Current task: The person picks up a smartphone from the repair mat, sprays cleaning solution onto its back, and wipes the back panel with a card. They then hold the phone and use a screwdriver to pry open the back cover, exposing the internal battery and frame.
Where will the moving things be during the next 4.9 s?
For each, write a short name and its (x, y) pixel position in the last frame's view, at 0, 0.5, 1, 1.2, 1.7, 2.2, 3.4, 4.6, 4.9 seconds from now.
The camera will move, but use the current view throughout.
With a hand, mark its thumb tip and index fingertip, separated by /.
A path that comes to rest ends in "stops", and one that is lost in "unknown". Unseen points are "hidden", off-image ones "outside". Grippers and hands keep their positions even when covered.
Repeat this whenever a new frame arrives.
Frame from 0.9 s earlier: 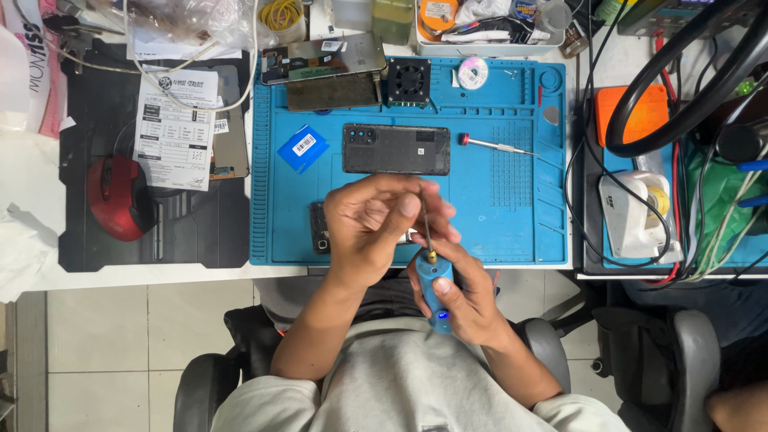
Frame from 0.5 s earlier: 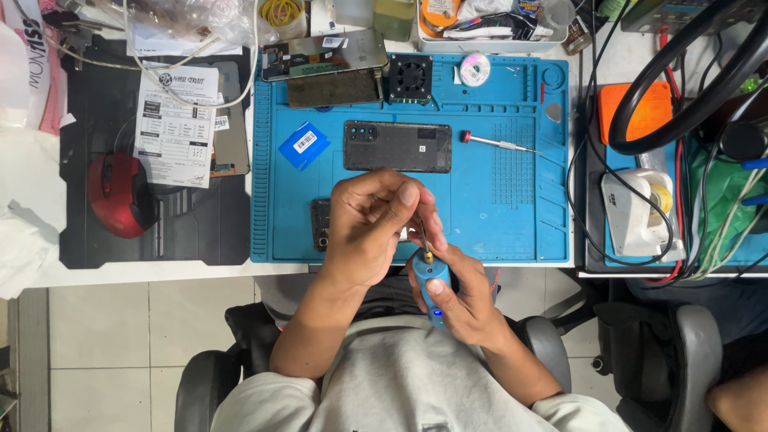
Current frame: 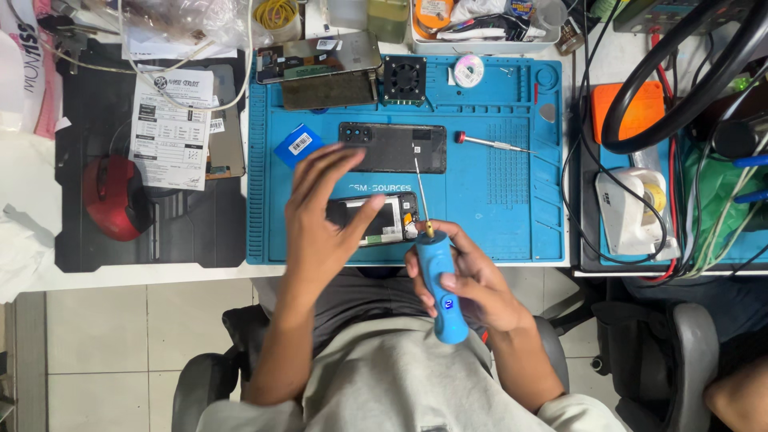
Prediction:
black smartphone with exposed battery: (364, 221) (364, 221) (364, 224) (365, 227) (387, 202) (331, 204) (312, 236) (313, 219) (313, 209)
blue electric rotary tool with metal shaft: (439, 283) (455, 284) (457, 288) (461, 292) (482, 285) (419, 297) (413, 308) (417, 294) (418, 288)
left hand: (384, 200)/(360, 155) (345, 255)/(312, 183) (344, 255)/(317, 190) (350, 260)/(310, 190) (364, 238)/(394, 151) (252, 263)/(326, 176) (264, 338)/(312, 221) (257, 318)/(325, 193) (253, 304)/(324, 179)
right hand: (443, 279)/(419, 227) (464, 285)/(434, 222) (468, 295)/(434, 229) (479, 295)/(432, 235) (499, 265)/(462, 225) (409, 310)/(438, 251) (402, 322)/(430, 262) (408, 305)/(436, 248) (406, 301)/(436, 242)

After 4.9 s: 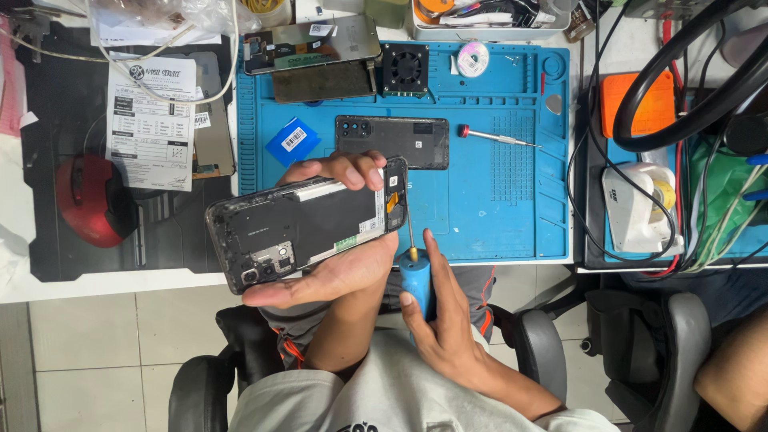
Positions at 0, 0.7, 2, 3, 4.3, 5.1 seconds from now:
black smartphone with exposed battery: (310, 223) (307, 215) (311, 237) (313, 204) (333, 152) (355, 148)
blue electric rotary tool with metal shaft: (415, 282) (417, 279) (407, 286) (423, 264) (468, 270) (477, 270)
left hand: (246, 308)/(317, 176) (236, 294)/(314, 165) (275, 339)/(306, 186) (237, 278)/(318, 154) (239, 118)/(371, 133) (283, 85)/(390, 123)
right hand: (404, 296)/(433, 234) (407, 292)/(432, 229) (397, 297)/(419, 238) (412, 276)/(437, 214) (451, 280)/(452, 239) (464, 286)/(457, 246)

